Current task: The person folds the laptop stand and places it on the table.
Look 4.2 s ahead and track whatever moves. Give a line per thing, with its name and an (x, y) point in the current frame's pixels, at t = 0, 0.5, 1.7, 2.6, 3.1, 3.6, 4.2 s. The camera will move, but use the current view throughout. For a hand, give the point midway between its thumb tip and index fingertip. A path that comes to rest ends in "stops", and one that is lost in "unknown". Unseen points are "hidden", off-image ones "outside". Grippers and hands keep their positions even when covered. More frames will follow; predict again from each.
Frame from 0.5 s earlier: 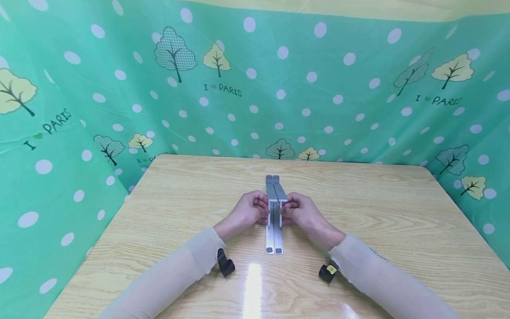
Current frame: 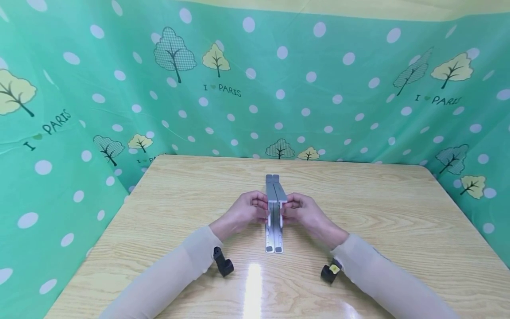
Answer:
left hand: (266, 211) (268, 214) (268, 223) (268, 222) (267, 217) stops
right hand: (279, 210) (280, 213) (280, 222) (281, 220) (284, 214) stops

